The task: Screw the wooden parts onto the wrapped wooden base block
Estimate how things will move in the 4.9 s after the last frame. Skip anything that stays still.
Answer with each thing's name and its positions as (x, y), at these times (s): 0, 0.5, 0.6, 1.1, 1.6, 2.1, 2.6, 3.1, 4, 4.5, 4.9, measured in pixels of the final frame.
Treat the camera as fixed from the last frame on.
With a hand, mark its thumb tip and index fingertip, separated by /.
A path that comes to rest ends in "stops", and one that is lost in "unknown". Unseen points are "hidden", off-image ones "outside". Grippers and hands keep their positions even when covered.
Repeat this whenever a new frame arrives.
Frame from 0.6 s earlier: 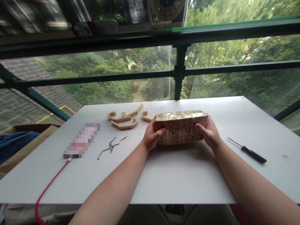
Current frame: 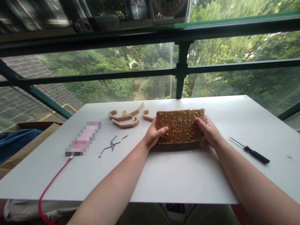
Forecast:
tape-wrapped wooden base block: (180, 126) (180, 127) (180, 126) (180, 126) (180, 126) (181, 126) (181, 125) (180, 125) (186, 123) (182, 118) (178, 113)
left hand: (168, 128)/(166, 116) (170, 131)/(162, 114) (170, 131)/(163, 114) (165, 128)/(162, 115) (170, 131)/(163, 114) (171, 131)/(164, 115) (165, 124)/(163, 116) (161, 120)/(163, 115) (159, 120)/(165, 116) (161, 123)/(164, 116) (164, 125)/(166, 116)
right hand: (197, 120)/(195, 116) (197, 119)/(195, 117) (197, 120)/(195, 117) (197, 120)/(194, 118) (197, 119)/(195, 118) (197, 120)/(196, 117) (204, 117)/(197, 119) (203, 117)/(198, 119) (213, 113)/(194, 117) (206, 115)/(195, 111) (191, 130)/(183, 121)

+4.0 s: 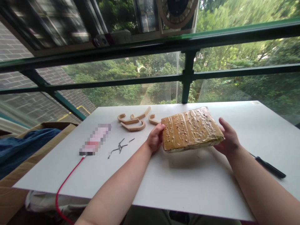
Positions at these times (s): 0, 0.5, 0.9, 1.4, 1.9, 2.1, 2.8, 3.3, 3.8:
tape-wrapped wooden base block: (191, 129) (189, 124) (184, 120) (187, 118) (185, 139) (185, 140) (184, 145) (187, 146) (186, 150)
curved wooden hook: (134, 129) (134, 129) (134, 129) (134, 129) (134, 129) (134, 129) (134, 129) (134, 129) (142, 127)
left hand: (164, 125)/(170, 122) (167, 129)/(170, 121) (169, 131)/(171, 121) (152, 124)/(171, 122) (149, 121)/(167, 116) (162, 128)/(170, 118) (171, 130)/(172, 125) (146, 142)/(146, 137) (143, 131)/(142, 128)
right hand: (219, 120)/(200, 123) (212, 122)/(201, 118) (196, 137)/(189, 127) (204, 130)/(196, 120) (208, 129)/(197, 128) (207, 130)/(200, 132) (203, 133)/(201, 138) (202, 133)/(199, 136) (230, 155)/(222, 142)

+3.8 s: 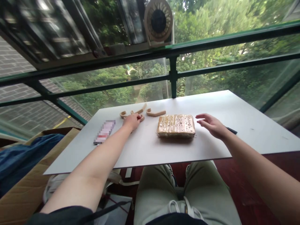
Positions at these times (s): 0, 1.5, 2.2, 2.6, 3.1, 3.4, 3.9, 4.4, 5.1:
curved wooden hook: (142, 119) (183, 123) (195, 122) (197, 121) (197, 129) (191, 134) stops
left hand: (142, 120)/(141, 119) (181, 108)/(181, 104) (186, 115)/(188, 115) (185, 117)/(187, 117) (187, 125)/(188, 123) (189, 125)/(189, 119) (189, 126)/(188, 123) stops
right hand: (199, 122)/(197, 117) (195, 138)/(192, 128) (198, 136)/(195, 129) (207, 130)/(206, 125) (203, 144)/(201, 138) (195, 151)/(191, 145) (193, 149)/(193, 144) stops

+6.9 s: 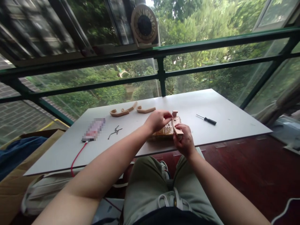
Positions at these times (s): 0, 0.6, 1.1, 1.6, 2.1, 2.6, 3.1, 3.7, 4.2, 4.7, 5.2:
black-handled screwdriver: (208, 120) (208, 120) (208, 120) (208, 120) (207, 120) (201, 105) (181, 108) (175, 108) (173, 108) (173, 109) (173, 105)
right hand: (176, 136)/(176, 128) (176, 136)/(176, 128) (177, 136)/(176, 128) (181, 136)/(180, 126) (207, 122)/(210, 119) (200, 108)/(200, 106) (183, 109)/(180, 108) (178, 109)/(174, 109) (174, 109)/(177, 110) (167, 109)/(180, 112) (176, 107)/(170, 104)

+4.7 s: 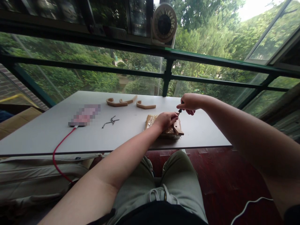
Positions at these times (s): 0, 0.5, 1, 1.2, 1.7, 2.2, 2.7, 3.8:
right hand: (175, 109)/(186, 114) (184, 109)/(178, 105) (180, 108)/(182, 107) (179, 108)/(183, 107) (179, 107)/(184, 109) (183, 111)/(180, 110) (181, 112)/(184, 112) (178, 111)/(187, 114)

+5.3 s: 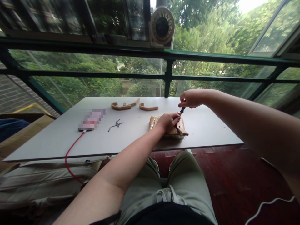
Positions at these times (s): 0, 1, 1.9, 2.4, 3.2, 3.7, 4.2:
right hand: (179, 107)/(185, 107) (178, 109)/(186, 109) (184, 112)/(181, 108) (185, 110)/(184, 109) (181, 109)/(188, 108) (186, 110)/(183, 109) (188, 107)/(182, 110)

